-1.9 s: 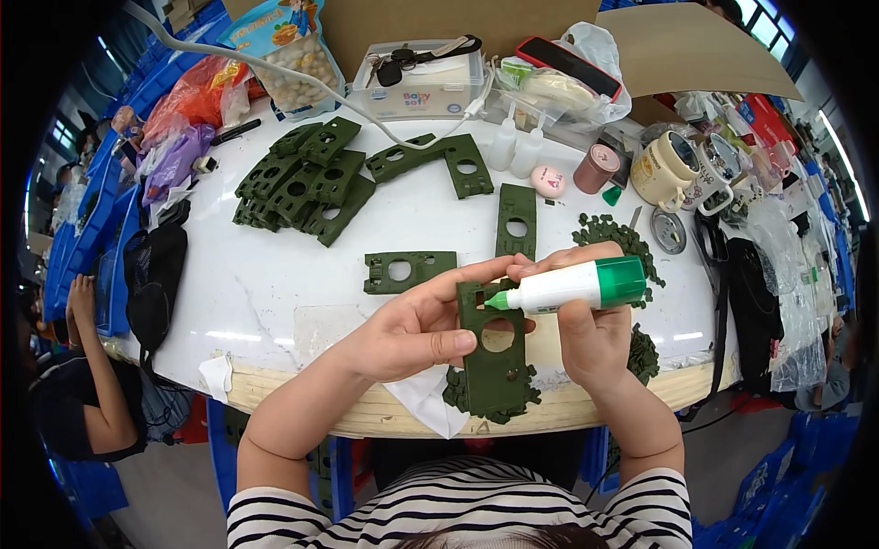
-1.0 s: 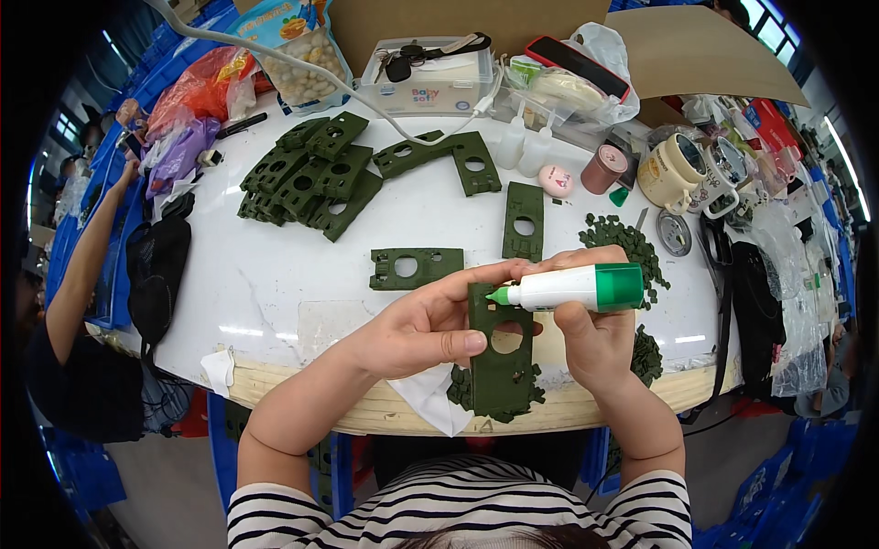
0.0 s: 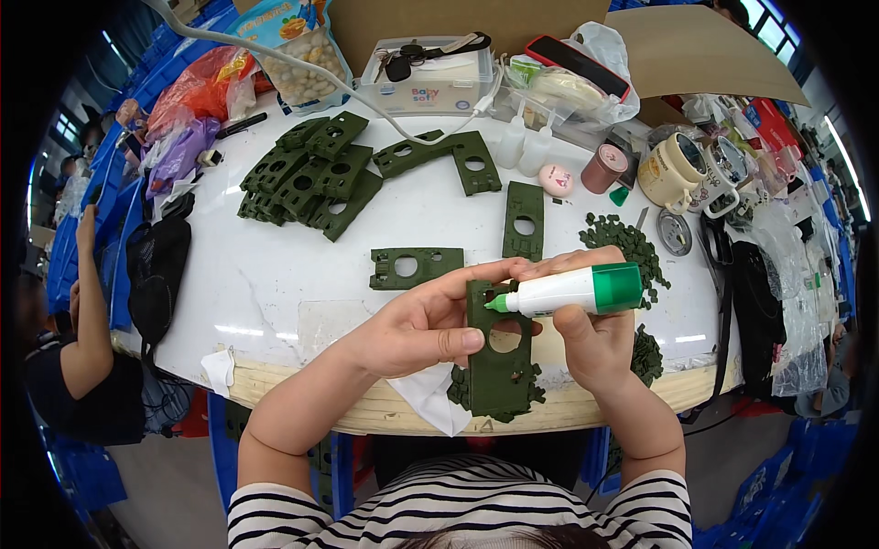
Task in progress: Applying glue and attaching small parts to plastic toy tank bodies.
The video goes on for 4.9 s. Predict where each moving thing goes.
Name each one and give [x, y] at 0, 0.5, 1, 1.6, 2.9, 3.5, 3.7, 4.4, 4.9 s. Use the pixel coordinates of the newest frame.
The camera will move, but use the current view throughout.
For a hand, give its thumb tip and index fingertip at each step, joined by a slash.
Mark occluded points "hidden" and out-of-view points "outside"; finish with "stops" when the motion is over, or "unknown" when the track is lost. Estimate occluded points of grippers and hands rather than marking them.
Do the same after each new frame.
white and green glue bottle: [570, 292] [609, 272] [599, 274] [600, 275] [599, 280] [618, 253] [623, 242] [621, 234] [620, 234]
green plastic tank body: [499, 347] [494, 342] [493, 342] [494, 344] [493, 341] [487, 342] [483, 340] [478, 339] [475, 336]
left hand: [484, 334]/[510, 259] [481, 333]/[517, 261] [479, 334]/[516, 261] [480, 336]/[519, 262] [479, 328]/[517, 262] [470, 330]/[502, 258] [462, 335]/[498, 255] [456, 335]/[493, 254] [450, 331]/[489, 250]
right hand: [569, 312]/[558, 270] [619, 288]/[596, 250] [598, 289]/[589, 254] [602, 287]/[590, 253] [589, 293]/[590, 256] [636, 257]/[594, 235] [639, 240]/[607, 218] [642, 226]/[607, 209] [637, 223]/[605, 205]

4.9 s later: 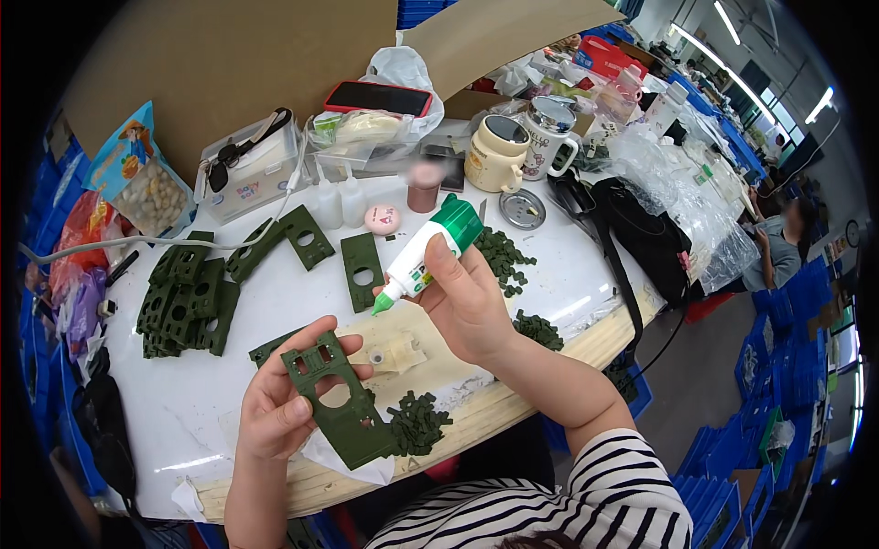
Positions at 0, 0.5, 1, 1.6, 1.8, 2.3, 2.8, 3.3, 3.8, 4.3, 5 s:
white and green glue bottle: [429, 253] [423, 248] [424, 246] [424, 246] [425, 246] [424, 246] [423, 247] [421, 246] [428, 241] [469, 217] [462, 218]
green plastic tank body: [338, 399] [322, 399] [320, 400] [318, 400] [318, 400] [317, 399] [316, 401] [308, 398] [298, 396] [209, 433] [207, 411]
left hand: [308, 405]/[326, 319] [298, 400]/[306, 319] stops
right hand: [437, 236]/[408, 232] [432, 230]/[398, 218] [431, 227]/[397, 219] [431, 227]/[397, 219] [431, 226]/[398, 219] [430, 227]/[397, 220] [428, 228]/[396, 222] [428, 227]/[396, 221] [434, 223]/[403, 219] [500, 195]/[456, 200] [493, 197]/[452, 200]

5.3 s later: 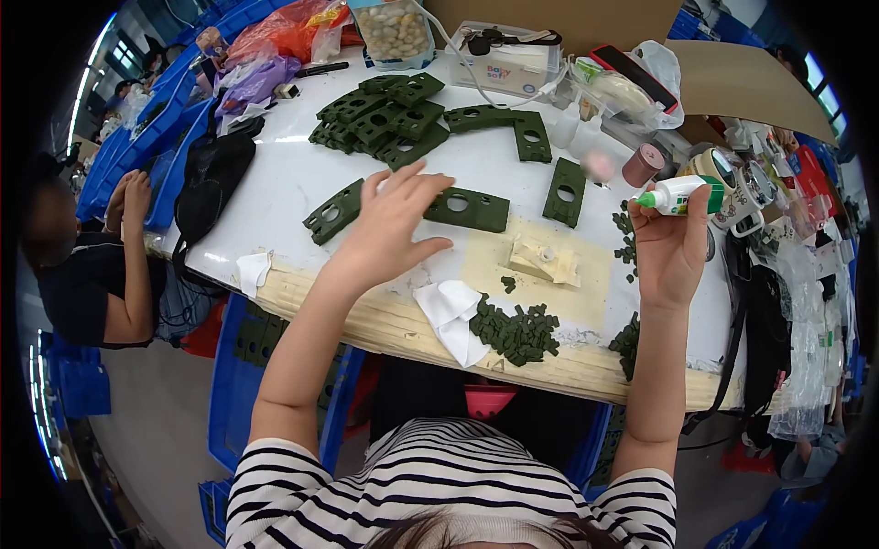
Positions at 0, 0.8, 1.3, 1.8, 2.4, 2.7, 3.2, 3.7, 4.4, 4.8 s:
white and green glue bottle: [681, 196] [685, 193] [687, 194] [691, 199] [645, 213] [622, 233] [624, 228] [619, 224] [614, 230] [629, 222]
green plastic tank body: [464, 209] [356, 227] [345, 224] stops
green plastic tank body: [415, 89] [415, 89] [414, 90] [416, 104] [547, 189] [517, 202] [511, 206] [494, 208] [483, 200] [484, 197]
left hand: [441, 238]/[447, 182] [359, 248]/[347, 227] [412, 124]/[388, 98] [412, 118]/[400, 86] [536, 223]/[538, 133] [509, 238]/[501, 157] [519, 249]/[515, 163] [517, 246]/[508, 170] [513, 242]/[504, 163] [511, 239]/[496, 156]
right hand: [710, 196]/[682, 178] [712, 191]/[680, 181] [712, 194]/[684, 179] [716, 197]/[689, 182] [655, 219]/[625, 179] [631, 240]/[594, 223] [635, 227]/[595, 207] [630, 221]/[597, 201] [624, 229]/[592, 210] [643, 213]/[607, 191]

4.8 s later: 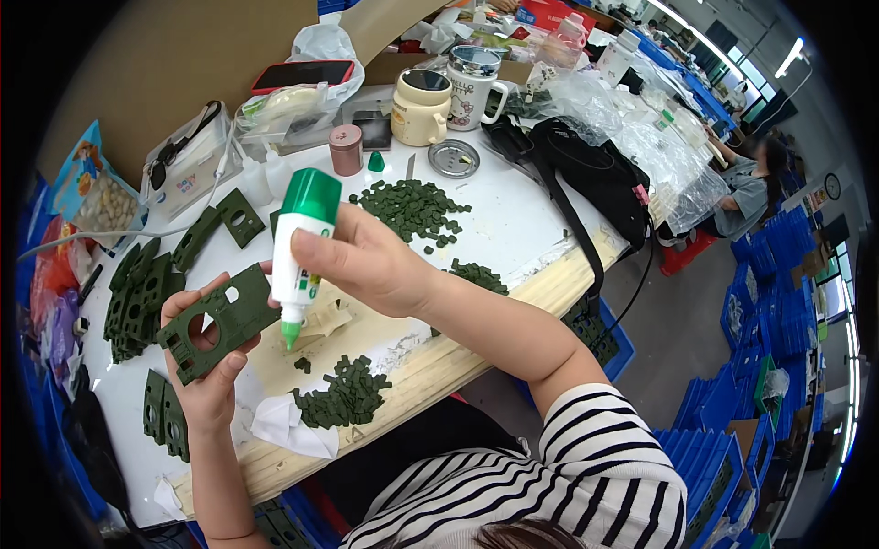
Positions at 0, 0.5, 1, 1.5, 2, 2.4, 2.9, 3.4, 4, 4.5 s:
white and green glue bottle: [302, 251] [331, 219] [310, 238] [309, 249] [310, 252] [308, 254] [306, 250] [306, 258] [306, 254] [319, 230]
green plastic tank body: [218, 324] [228, 320] [249, 324] [252, 324] [250, 323] [250, 324] [248, 323] [248, 324] [249, 324] [254, 327]
left hand: [242, 355]/[194, 289] [249, 351]/[216, 290] [274, 357]/[236, 296] [277, 356]/[239, 298] [274, 355]/[238, 298] [275, 354]/[239, 299] [270, 354]/[237, 294] [270, 355]/[237, 297] [271, 357]/[238, 296] [247, 360]/[253, 276]
right hand: [293, 240]/[272, 240] [339, 222]/[326, 204] [309, 247]/[307, 223] [300, 270]/[304, 233] [299, 275]/[304, 233] [299, 277]/[304, 233] [302, 265]/[304, 233] [298, 279]/[302, 239] [301, 268]/[303, 236] [333, 224]/[316, 220]

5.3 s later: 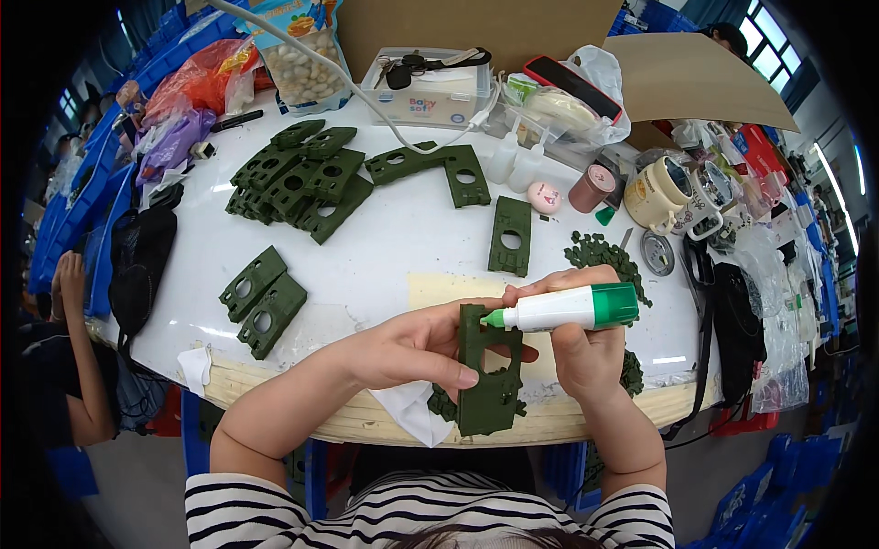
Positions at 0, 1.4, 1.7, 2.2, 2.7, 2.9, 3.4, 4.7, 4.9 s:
white and green glue bottle: [564, 309] [561, 315] [560, 316] [560, 316] [596, 294] [598, 296] [591, 299] stops
right hand: [559, 333]/[554, 284] [551, 348]/[553, 290] [549, 351]/[550, 291] [546, 352]/[550, 293] [608, 309]/[587, 273] [603, 308]/[589, 273] [590, 316]/[585, 275] [588, 321]/[580, 281] [589, 322]/[579, 283]

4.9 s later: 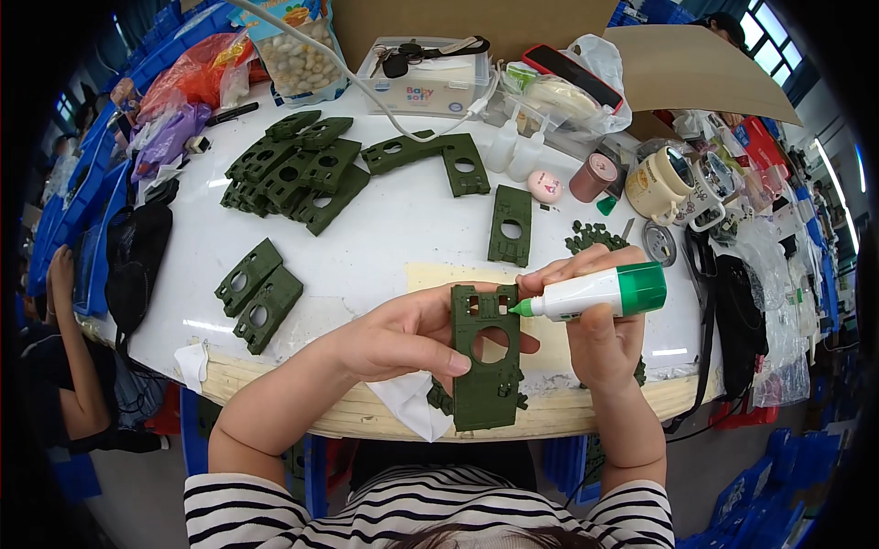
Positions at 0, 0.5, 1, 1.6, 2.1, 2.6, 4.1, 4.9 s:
white and green glue bottle: [593, 294] [622, 258] [621, 261] [618, 261] [609, 261] [599, 269] [596, 277] [598, 277]
green plastic tank body: [486, 357] [484, 344] [301, 351] [270, 324] stops
green plastic tank body: [327, 132] [327, 132] [327, 132] [327, 132] [332, 130] [413, 275] [491, 306] [492, 303]
left hand: [467, 368]/[519, 293] [475, 368]/[507, 262] [321, 371]/[276, 324] [279, 338]/[236, 313] [343, 133]/[314, 116] [388, 299]/[380, 240] [474, 349]/[482, 271] [473, 349]/[481, 268]
right hand: [594, 313]/[583, 273] [662, 253]/[614, 240] [657, 258]/[612, 237] [652, 258]/[611, 232] [639, 259]/[605, 237] [624, 266]/[593, 238] [587, 287]/[591, 254] [596, 287]/[593, 252]

